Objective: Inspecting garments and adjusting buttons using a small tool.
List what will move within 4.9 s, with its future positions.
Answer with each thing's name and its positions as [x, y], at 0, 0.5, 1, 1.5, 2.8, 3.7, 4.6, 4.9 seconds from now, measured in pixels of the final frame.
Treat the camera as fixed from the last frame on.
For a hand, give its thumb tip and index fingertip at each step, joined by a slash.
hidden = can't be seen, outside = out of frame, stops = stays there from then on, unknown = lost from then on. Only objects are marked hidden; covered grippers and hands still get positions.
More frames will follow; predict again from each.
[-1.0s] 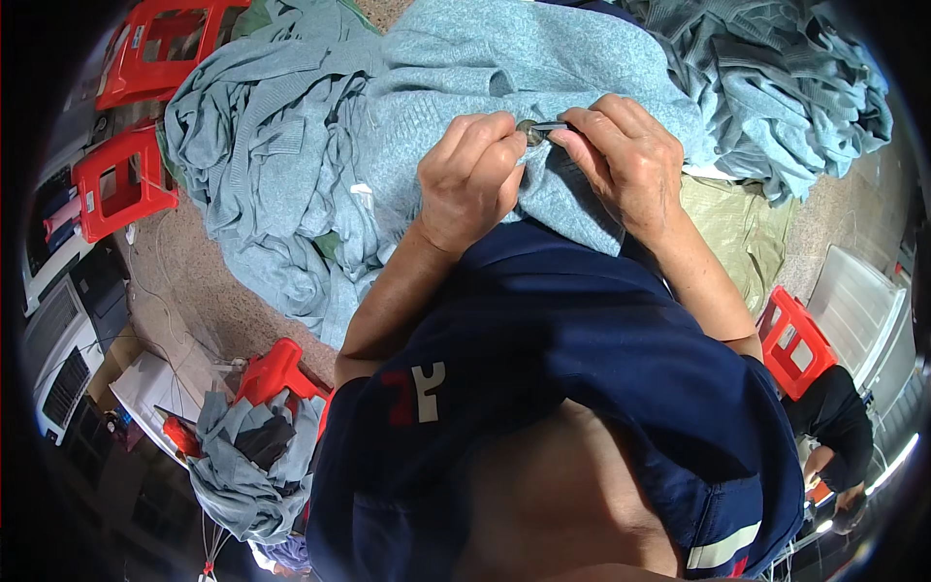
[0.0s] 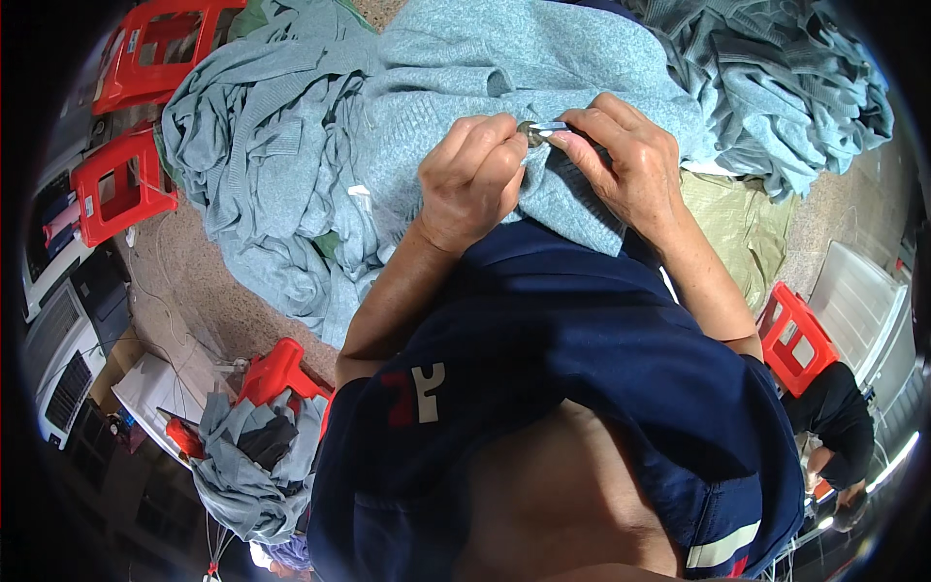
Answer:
small black thread snips: [554, 128] [555, 130] [557, 130] [558, 132] [586, 126] [573, 122] [569, 200] [567, 177]
right hand: [554, 140]/[572, 126] [551, 143]/[572, 132] [556, 139]/[564, 132] [554, 140]/[571, 131] [552, 156]/[568, 115] [581, 127]/[569, 106] [544, 158]/[547, 150] [550, 149]/[542, 138]

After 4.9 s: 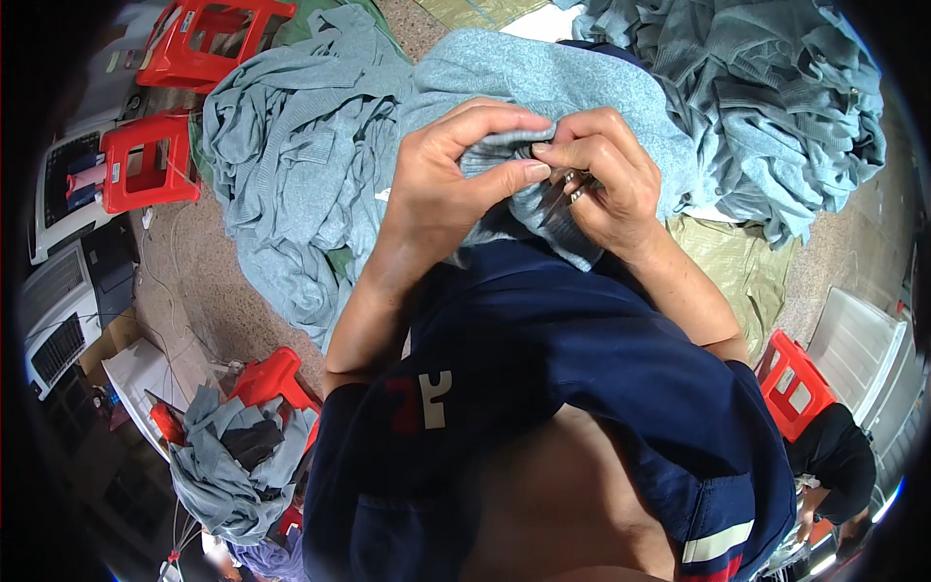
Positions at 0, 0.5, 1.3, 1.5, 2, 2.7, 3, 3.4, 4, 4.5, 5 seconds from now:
small black thread snips: [569, 192] [560, 177] [580, 170] [581, 194] [654, 198] [556, 274] [573, 188] [544, 172] [543, 167] stops
left hand: [541, 165]/[543, 124] [529, 169]/[525, 129] [521, 176]/[500, 174] [519, 180]/[510, 169] [490, 161]/[479, 153] [502, 213]/[480, 215] [499, 195]/[491, 183] [500, 174]/[497, 167] [495, 173]/[495, 165] [498, 164]/[495, 161] [502, 164]/[495, 158]
right hand: [556, 169]/[549, 154] [546, 168]/[548, 150] [551, 166]/[561, 149] [565, 165]/[575, 155] [606, 189]/[624, 189] [535, 262]/[530, 268] [557, 198]/[552, 160] [546, 188]/[560, 167] [545, 178]/[562, 163] stops

